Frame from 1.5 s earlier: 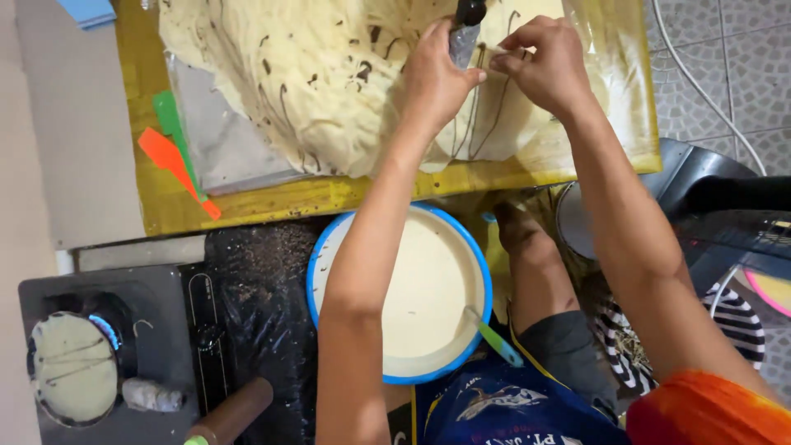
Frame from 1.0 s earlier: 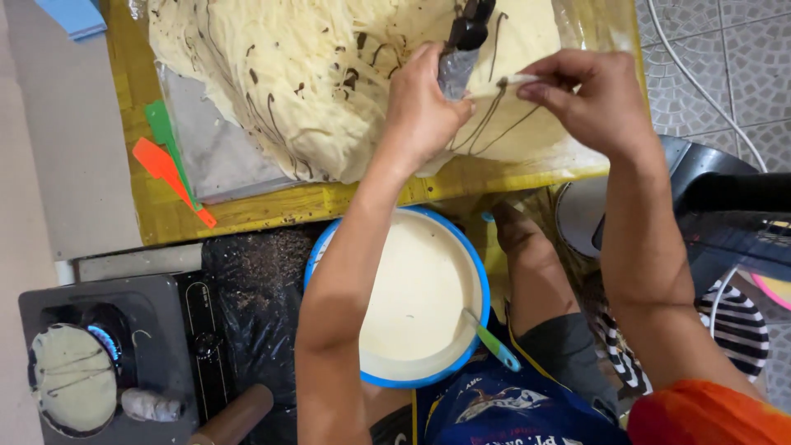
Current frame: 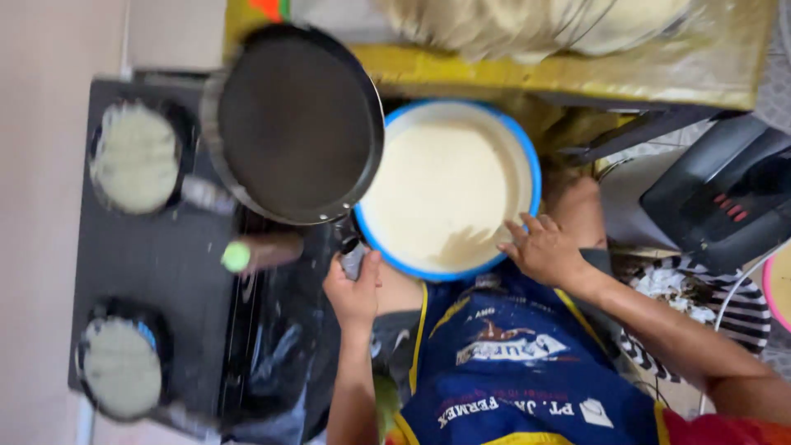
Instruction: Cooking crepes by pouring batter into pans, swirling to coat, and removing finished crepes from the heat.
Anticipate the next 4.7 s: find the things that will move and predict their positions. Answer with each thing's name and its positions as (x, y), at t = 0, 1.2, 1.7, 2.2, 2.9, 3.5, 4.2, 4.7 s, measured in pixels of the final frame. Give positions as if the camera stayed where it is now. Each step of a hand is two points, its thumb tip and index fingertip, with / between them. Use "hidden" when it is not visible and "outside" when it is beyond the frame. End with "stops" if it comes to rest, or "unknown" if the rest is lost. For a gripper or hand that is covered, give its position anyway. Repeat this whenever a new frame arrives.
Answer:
black frying pan with wrapped handle: (297, 126) (414, 241) (452, 218) (232, 287) (393, 224) (406, 206) (381, 200) (394, 184)
chocolate squeeze bottle with green cap: (263, 252) (484, 261) (519, 221) (346, 218) (278, 249) stops
ladle with green handle: (527, 244) (527, 244) (527, 244) (523, 243) (518, 243) (540, 216) (435, 217) (434, 256)
left hand: (376, 251)/(367, 257) (422, 326)/(419, 338) (449, 305)/(447, 315) (341, 362)/(338, 368) (408, 311)/(404, 328) (392, 280)/(375, 289) (379, 267)/(392, 283) (429, 272)/(436, 280)
right hand: (499, 244)/(508, 223) (457, 289)/(463, 234) (487, 238)/(505, 193) (341, 239)/(341, 187) (550, 240)/(546, 223) (618, 216)/(603, 189) (528, 216)/(502, 198) (532, 247)/(511, 241)

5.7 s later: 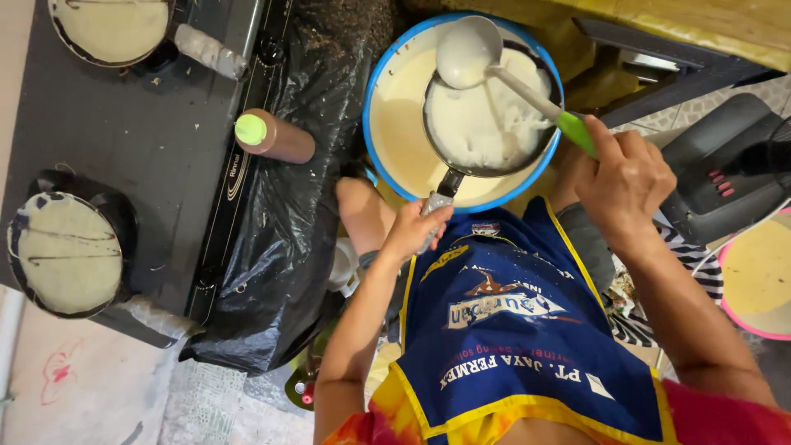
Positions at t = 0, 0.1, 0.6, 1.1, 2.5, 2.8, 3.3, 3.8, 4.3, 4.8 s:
black frying pan with wrapped handle: (492, 109) (495, 110) (435, 121) (457, 127) outside outside stops
black frying pan with wrapped handle: (111, 19) (111, 19) (111, 19) (111, 19) outside outside outside outside outside outside
ladle with green handle: (529, 95) (536, 90) (561, 130) (527, 179) stops
thin crepe with chocolate lines: (111, 19) (111, 19) (111, 19) hidden hidden outside outside outside outside outside
left hand: (452, 211)/(446, 218) (450, 211)/(447, 220) (407, 208)/(388, 215) (394, 213)/(385, 197) (248, 35)/(266, 50) (214, 36)/(241, 44) (370, 142)/(407, 137) (386, 108)/(396, 107) (421, 9)/outside outside
right hand: (603, 151)/(589, 116) (598, 150)/(595, 113) (606, 174)/(607, 141) (541, 194)/(545, 187) outside outside unknown

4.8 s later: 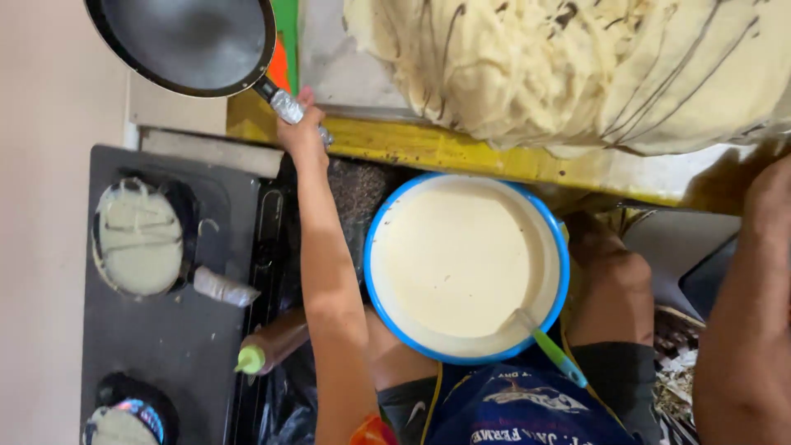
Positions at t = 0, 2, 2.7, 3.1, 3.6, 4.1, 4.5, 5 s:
black frying pan with wrapped handle: (182, 25) (333, 58) outside (295, 365) (439, 319) (326, 322) outside (400, 297)
chocolate squeeze bottle with green cap: (276, 342) (276, 342) (276, 342) (346, 354) (517, 388) (429, 335) (270, 334) (269, 329)
ladle with green handle: (544, 340) (544, 340) (544, 340) (544, 340) (544, 340) (544, 340) (544, 340) (531, 326)
left hand: (319, 112)/(302, 94) (436, 178)/(418, 144) outside outside (457, 399)/(454, 406) (395, 416)/(396, 416) outside (420, 396)/(415, 401)
right hand: outside/(786, 135) (778, 120)/outside (308, 353)/(292, 279) (332, 352)/(349, 284) (499, 400)/(499, 340) (408, 334)/(426, 274) (279, 349)/(263, 306) (582, 311)/(583, 325)

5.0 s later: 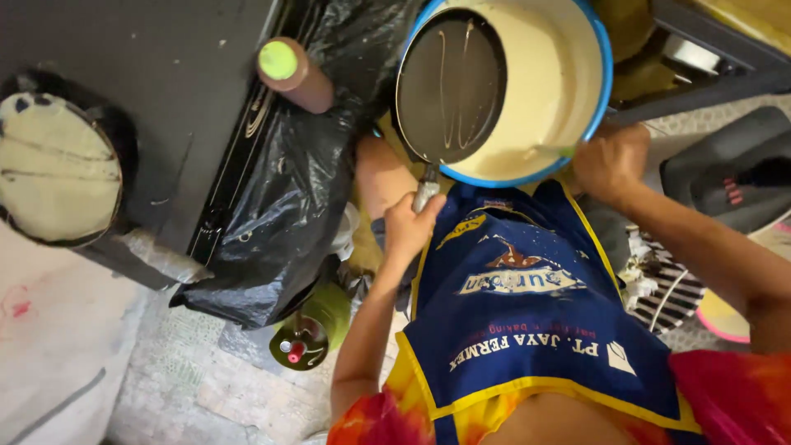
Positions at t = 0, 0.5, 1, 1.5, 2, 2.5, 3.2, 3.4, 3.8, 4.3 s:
black frying pan with wrapped handle: (451, 87) (468, 74) (475, 41) (448, 57) (508, 56) (528, 96) (528, 78) (484, 69) (500, 94) (469, 59)
ladle with green handle: (560, 151) (640, 88) (572, 64) (554, 36) (549, 80) (581, 87) (618, 49) (635, 66) (559, 152) (545, 168)
left hand: (441, 198)/(427, 211) (422, 165)/(394, 170) (440, 124)/(434, 150) (446, 166)/(456, 177) (472, 140)/(470, 162) (478, 182)/(461, 189) (483, 186)/(475, 189) (449, 173)/(429, 178) (423, 170)/(417, 163) (446, 167)/(431, 172)
right hand: (592, 161)/(587, 176) (706, 113)/(701, 83) (642, 101)/(632, 72) (629, 95)/(620, 56) (613, 130)/(609, 94) (629, 140)/(637, 110) (674, 121)/(686, 80) (674, 126)/(684, 94) (562, 170)/(580, 151) (537, 184)/(559, 162)

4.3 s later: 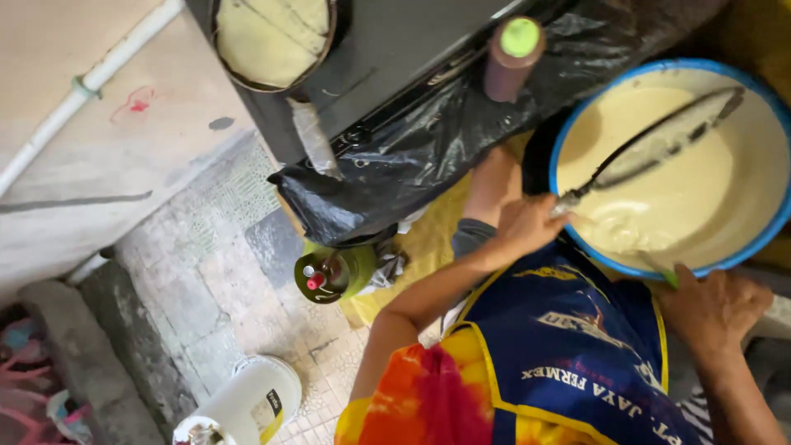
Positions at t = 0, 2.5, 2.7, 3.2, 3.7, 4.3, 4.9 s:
black frying pan with wrapped handle: (667, 137) (288, 22) stops
black frying pan with wrapped handle: (273, 31) hidden outside (291, 99) (639, 166) (683, 183) (312, 81)
chocolate squeeze bottle with green cap: (512, 59) (512, 59) (512, 59) (499, 56) (732, 247) (777, 291) (488, 66)
ladle with green handle: (661, 272) (678, 285) stops
left hand: (572, 215)/(550, 211) (520, 149)/(508, 133) (655, 209)/(635, 144) (394, 226)/(382, 228) (552, 246)/(533, 256) (586, 257)/(568, 267) (434, 235)/(433, 244)

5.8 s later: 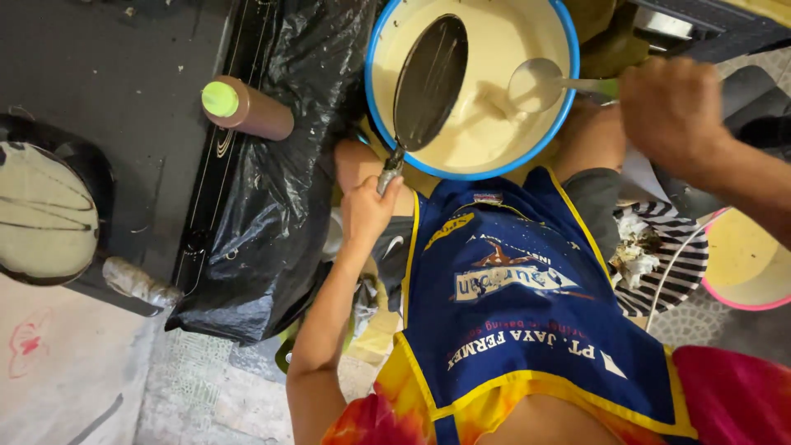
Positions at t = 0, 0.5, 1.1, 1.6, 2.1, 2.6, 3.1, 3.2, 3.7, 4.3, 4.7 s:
black frying pan with wrapped handle: (430, 83) (424, 65) (402, 63) (473, 62) (496, 77) (475, 72) (460, 85) (452, 88) (453, 69) (412, 87) outside
ladle with green handle: (588, 85) (512, 90) (490, 52) (507, 86) (557, 55) (575, 39) (540, 130) (534, 137) (522, 152) stops
left hand: (399, 180)/(380, 197) (395, 149)/(396, 174) (400, 170)/(415, 185) (440, 139)/(444, 164) (452, 168)/(443, 184) (438, 169)/(425, 180) (390, 167)/(387, 171) (391, 164)/(389, 174) (398, 164)/(388, 168) (408, 169)/(396, 181) (230, 2)/(259, 27)
right hand: (635, 96)/(638, 95) (594, 116)/(582, 83) (578, 87)/(556, 55) (574, 131)/(568, 92) (603, 121)/(609, 88) (622, 108)/(628, 73) (566, 142)/(586, 127) (545, 153)/(553, 141) (522, 155)/(534, 140) outside outside

